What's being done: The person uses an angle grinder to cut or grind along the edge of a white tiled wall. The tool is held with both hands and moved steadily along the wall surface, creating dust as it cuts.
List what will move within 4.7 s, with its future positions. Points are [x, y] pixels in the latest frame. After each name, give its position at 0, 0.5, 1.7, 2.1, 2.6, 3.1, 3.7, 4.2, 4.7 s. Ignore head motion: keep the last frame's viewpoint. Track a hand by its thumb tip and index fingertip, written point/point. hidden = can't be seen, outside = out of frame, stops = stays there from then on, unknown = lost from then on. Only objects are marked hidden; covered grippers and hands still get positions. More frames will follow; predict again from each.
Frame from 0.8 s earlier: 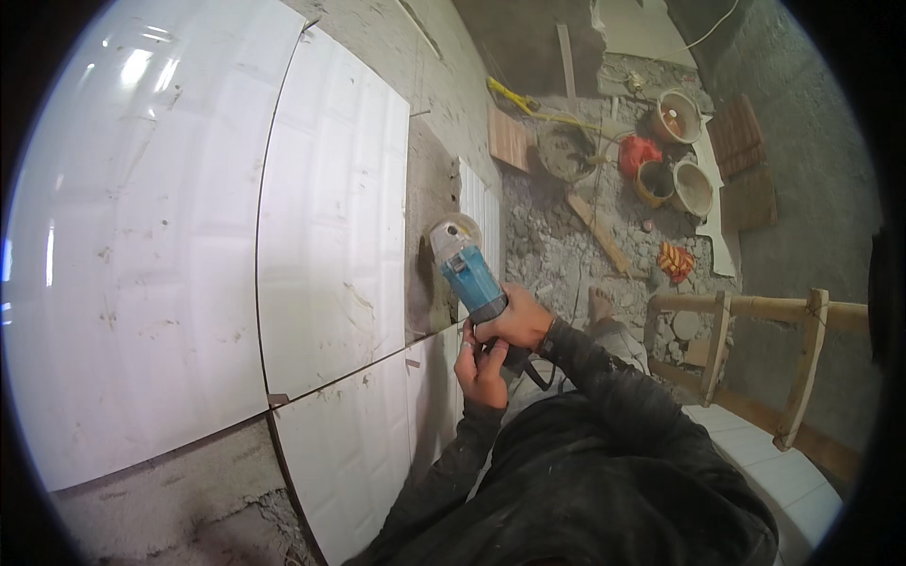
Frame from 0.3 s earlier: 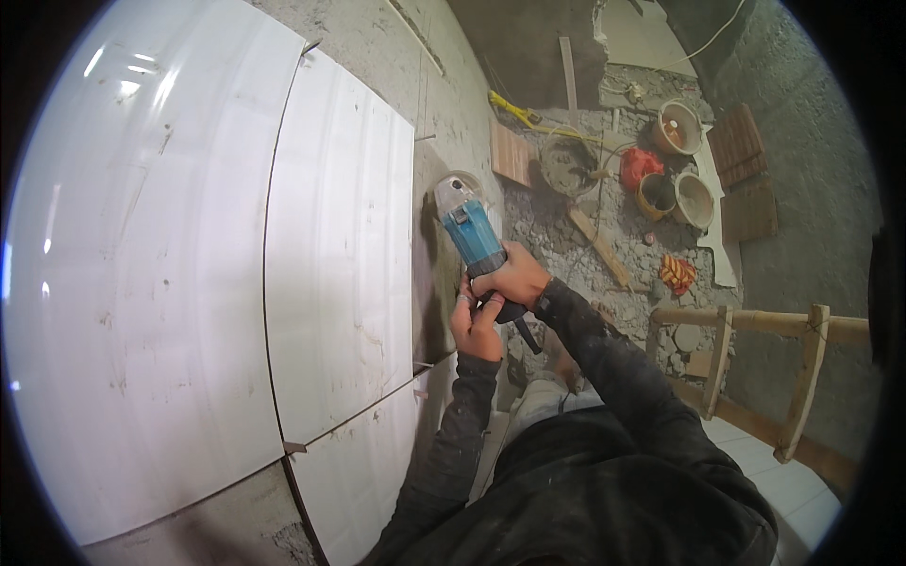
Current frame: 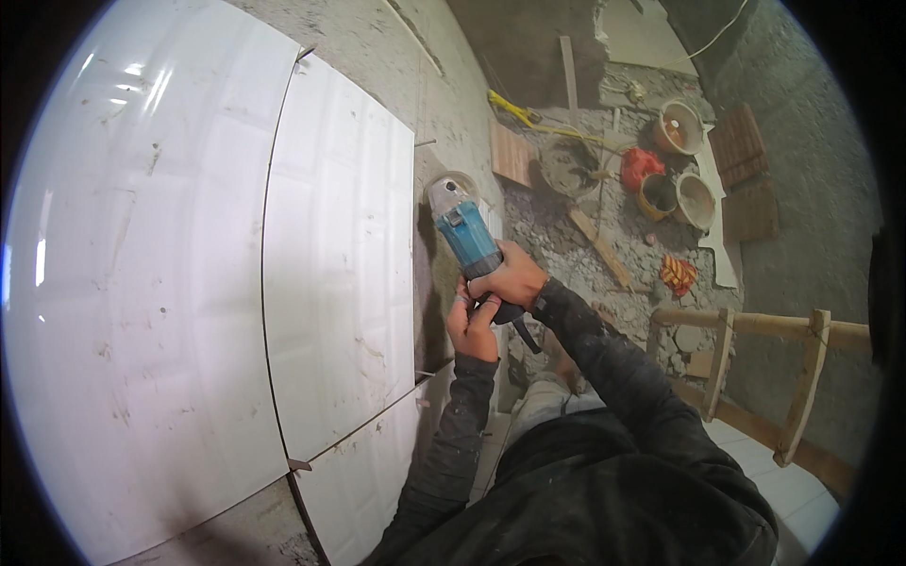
blue angle grinder: [469, 238] [469, 236] [462, 263] [463, 280] [473, 292] [477, 213] [469, 187] [463, 197] [464, 215]
left hand: [494, 297]/[470, 270] [494, 295]/[471, 269] [490, 322]/[466, 295] [490, 338]/[467, 310] [499, 351]/[474, 323] [504, 274]/[478, 250] [496, 242]/[470, 223] [496, 254]/[467, 235] [495, 274]/[467, 253]
right hand: [474, 289]/[471, 274] [476, 287]/[472, 271] [471, 316]/[465, 300] [470, 332]/[466, 314] [477, 344]/[471, 326] [483, 265]/[478, 250] [475, 234]/[471, 221] [473, 245]/[467, 231] [473, 261]/[467, 251]

